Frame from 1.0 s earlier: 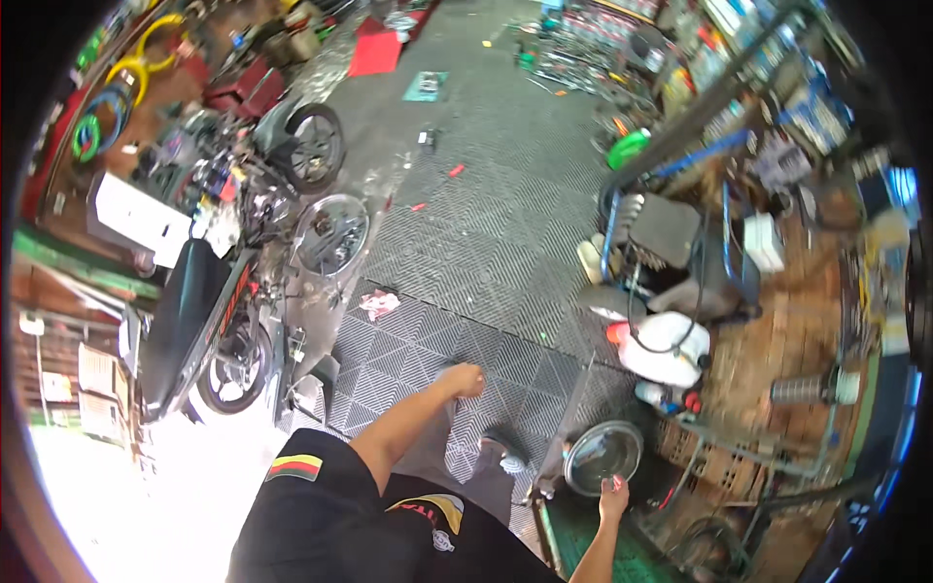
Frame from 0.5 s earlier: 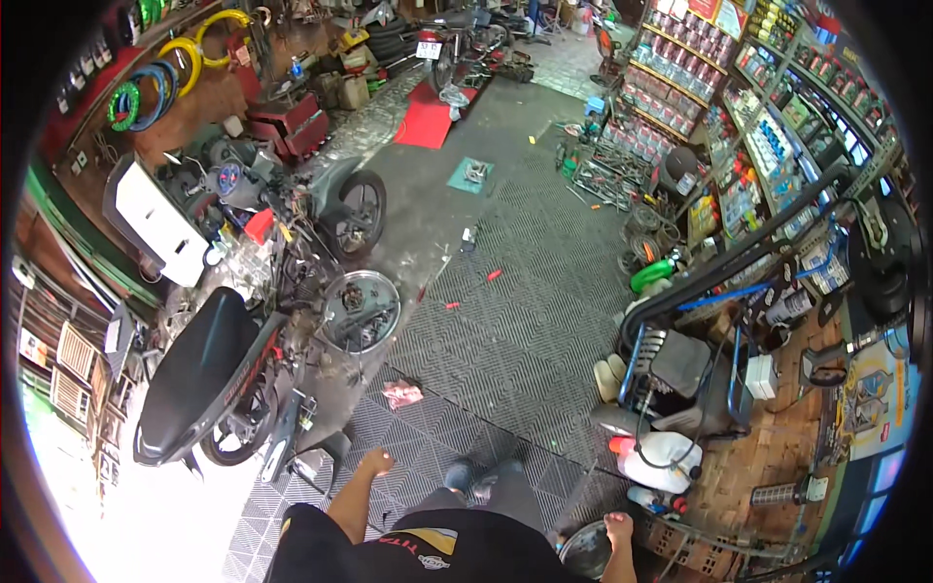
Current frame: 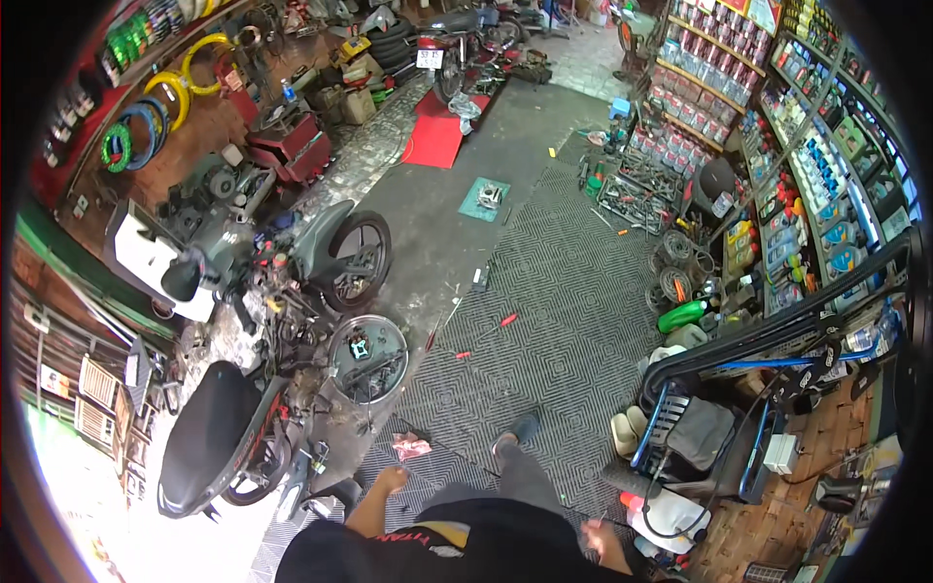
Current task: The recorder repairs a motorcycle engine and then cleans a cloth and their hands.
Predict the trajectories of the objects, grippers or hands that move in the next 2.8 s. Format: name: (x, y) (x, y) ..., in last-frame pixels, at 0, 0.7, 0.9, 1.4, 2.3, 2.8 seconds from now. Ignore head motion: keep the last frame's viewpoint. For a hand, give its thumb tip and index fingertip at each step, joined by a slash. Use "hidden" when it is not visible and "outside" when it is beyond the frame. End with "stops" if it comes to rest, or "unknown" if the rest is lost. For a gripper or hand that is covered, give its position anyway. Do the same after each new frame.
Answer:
left hand: (407, 470)/(404, 473) (455, 346)/(452, 356) (468, 301)/(464, 310) (481, 259)/(479, 264) (504, 212)/(503, 220) (484, 124)/(481, 130)
right hand: (582, 525)/(589, 522) (648, 345)/(647, 337) (646, 349)/(647, 349) (648, 291)/(639, 293) (646, 200)/(644, 200) (625, 181)/(623, 184)

